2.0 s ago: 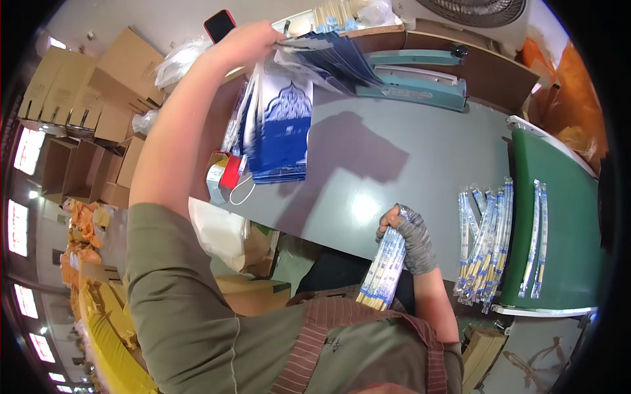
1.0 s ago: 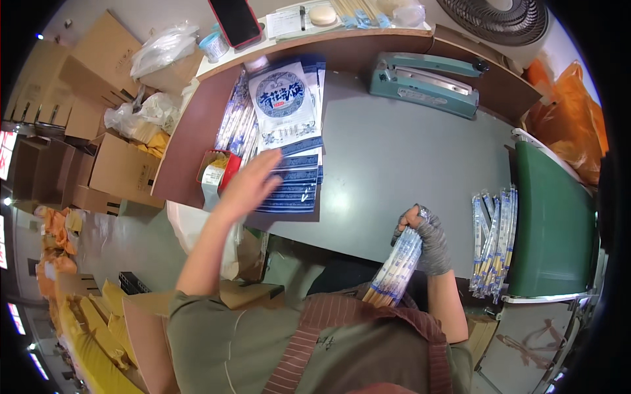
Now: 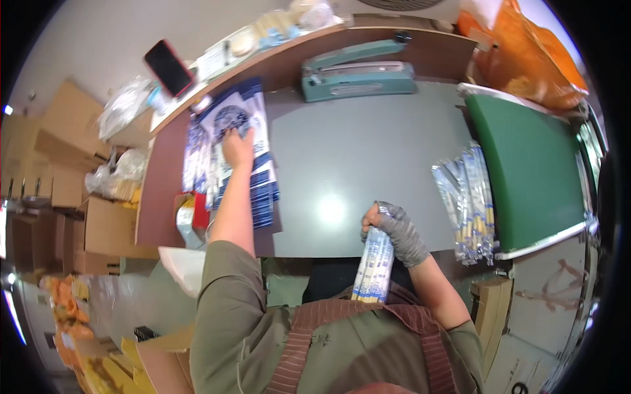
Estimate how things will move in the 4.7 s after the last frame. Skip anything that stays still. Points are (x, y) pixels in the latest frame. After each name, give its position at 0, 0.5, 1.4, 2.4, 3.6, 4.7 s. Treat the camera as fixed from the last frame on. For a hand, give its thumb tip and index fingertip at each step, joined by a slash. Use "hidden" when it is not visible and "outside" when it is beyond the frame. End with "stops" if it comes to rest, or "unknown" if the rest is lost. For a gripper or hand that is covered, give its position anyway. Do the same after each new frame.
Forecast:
blue and white printed bag: (233, 123) (167, 98) (321, 161) (334, 181) (348, 176) (277, 178)
bundle of wrapped chopsticks: (375, 264) (381, 258) (408, 278) (381, 277) (362, 272) (318, 230)
bundle of wrapped chopsticks: (467, 205) (467, 205) (467, 205) (467, 205) (467, 205) (404, 194)
left hand: (247, 129)/(236, 130) (182, 98)/(181, 98) (327, 210)/(333, 194) (350, 223)/(339, 224) (353, 242)/(355, 235) (420, 165)/(391, 162)
right hand: (371, 215)/(371, 221) (377, 210)/(372, 215) (412, 231)/(405, 238) (369, 233)/(366, 237) (348, 254)/(352, 233) (406, 169)/(410, 165)

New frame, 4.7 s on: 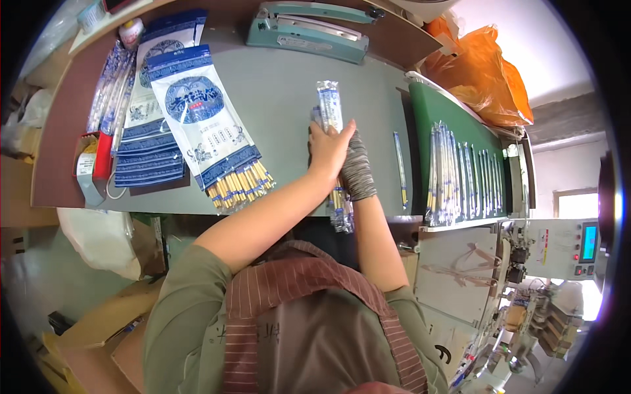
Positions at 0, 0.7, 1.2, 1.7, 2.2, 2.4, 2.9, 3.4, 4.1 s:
blue and white printed bag: (202, 116) (202, 116) (250, 129) (280, 99) (273, 103) stops
blue and white printed bag: hidden hidden hidden hidden (166, 79) (166, 79) (160, 81) (156, 79) (151, 81)
bundle of wrapped chopsticks: (335, 156) (351, 217) (334, 231) (334, 213) (322, 222) (323, 226) (317, 225) (312, 221) (336, 234)
left hand: (360, 131)/(323, 122) (357, 246)/(362, 235) (267, 189)/(268, 176) (265, 163)/(277, 139) (152, 191)/(157, 165) (164, 169)/(164, 147) (154, 134)/(155, 119) (139, 91)/(132, 95) (84, 134)/(91, 132)
right hand: (339, 132)/(341, 129) (349, 179)/(356, 150) (336, 187)/(332, 174) (332, 189)/(332, 158) (334, 167)/(321, 172) (335, 174)/(324, 177) (326, 172)/(319, 177) (321, 167)/(312, 174) (351, 185)/(341, 188)

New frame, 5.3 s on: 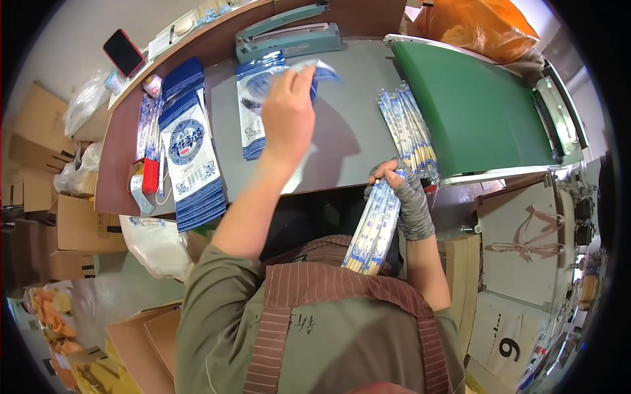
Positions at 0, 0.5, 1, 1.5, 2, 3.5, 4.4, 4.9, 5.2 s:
blue and white printed bag: (301, 79) (292, 120) (332, 119) (339, 124) (323, 126) (278, 47) (236, 110) stops
bundle of wrapped chopsticks: (375, 225) (384, 232) (385, 236) (386, 234) (344, 210) hidden hidden hidden hidden
bundle of wrapped chopsticks: (408, 131) (408, 131) (408, 131) (408, 131) (408, 131) (394, 137) (402, 140) (364, 134) (355, 60)
left hand: (307, 97)/(315, 82) (319, 158)/(325, 148) (324, 160)/(330, 156) (334, 169)/(345, 160) (324, 168)/(328, 162) (236, 37)/(254, 19) (363, 128)/(335, 102) (353, 98)/(332, 111) (358, 101)/(289, 47)
right hand: (389, 172)/(381, 176) (406, 182)/(396, 185) (408, 189)/(399, 191) (409, 186)/(399, 188) (332, 166)/(330, 165) (371, 115)/(392, 86) (402, 115)/(431, 115) (351, 112)/(351, 114) (322, 72)/(341, 32)

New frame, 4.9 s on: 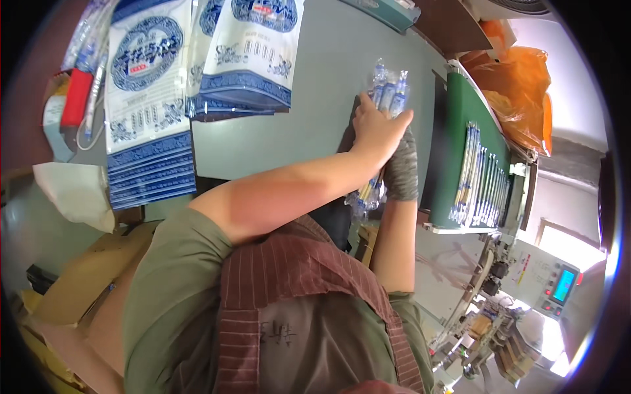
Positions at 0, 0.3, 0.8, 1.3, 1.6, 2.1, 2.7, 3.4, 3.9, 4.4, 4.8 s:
blue and white printed bag: (148, 74) (148, 74) (148, 74) (153, 60) (147, 39) outside (340, 62) (348, 101) (327, 139) (322, 155) (435, 81)
bundle of wrapped chopsticks: (380, 138) (461, 107) (328, 208) (316, 214) (310, 216) (331, 230) (336, 233) (334, 227) (307, 240) hidden hidden
left hand: (410, 114)/(364, 96) (457, 176)/(435, 43) (326, 219)/(317, 204) (130, 123)/(134, 116) (98, 60)/(106, 47) unknown
right hand: (388, 115)/(380, 112) (472, 142)/(483, 82) (340, 160)/(332, 140) (331, 150)/(323, 146) (325, 155)/(318, 150) (359, 178)/(351, 171) (368, 185)/(361, 178) (342, 175)/(338, 167) (311, 241)/(316, 232) (314, 225)/(333, 199) (554, 119)/(544, 103)

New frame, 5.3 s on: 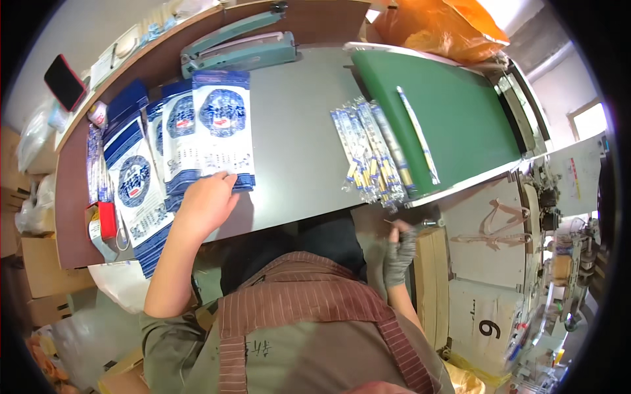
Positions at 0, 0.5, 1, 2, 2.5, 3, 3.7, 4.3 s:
blue and white printed bag: hidden hidden hidden (129, 189) (125, 183) (124, 197) (122, 187) (93, 141)
bundle of wrapped chopsticks: (367, 153) (342, 141) (299, 143) (317, 223) (263, 239) (274, 244) (278, 243) (308, 244)
left hand: (236, 188)/(235, 176) (354, 143)/(333, 108) (294, 115)/(292, 114) (331, 242)/(344, 236) (155, 210)/(148, 210) (160, 235)/(152, 217) (124, 206)/(124, 204) (61, 101)/(66, 96)
right hand: (387, 227)/(396, 218) (324, 188)/(340, 154) (300, 127)/(314, 113) (310, 177)/(311, 146) (248, 193)/(250, 194) (261, 191)/(263, 193) (266, 191)/(269, 194) (301, 192)/(302, 192)

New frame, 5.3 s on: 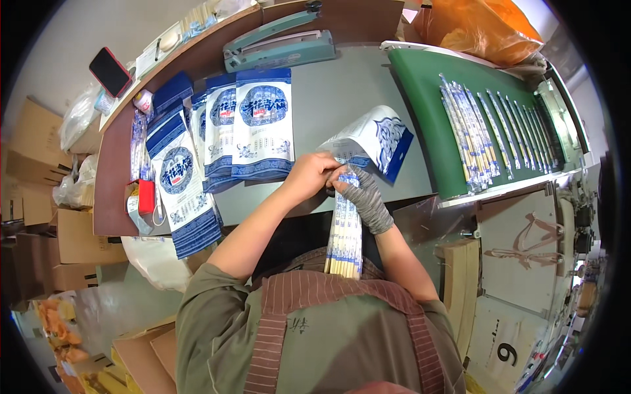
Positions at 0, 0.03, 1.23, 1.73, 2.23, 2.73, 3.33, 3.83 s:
blue and white printed bag: (373, 140) (372, 138) (320, 174) (286, 87) (312, 42) (301, 116) stops
bundle of wrapped chopsticks: (346, 227) (345, 226) (333, 258) hidden hidden hidden hidden hidden
left hand: (333, 173)/(337, 166) (333, 177)/(338, 169) (323, 244)/(328, 235) (234, 30)/outside (257, 3)/outside (275, 169)/(289, 152) (292, 183)/(283, 165) (352, 165)/(348, 142)
right hand: (335, 184)/(333, 184) (336, 184)/(334, 183) (353, 256)/(362, 242) (290, 27)/(283, 23) (473, 63)/(463, 36) (427, 255)/(425, 255) (417, 241)/(418, 245) (506, 186)/(511, 180)

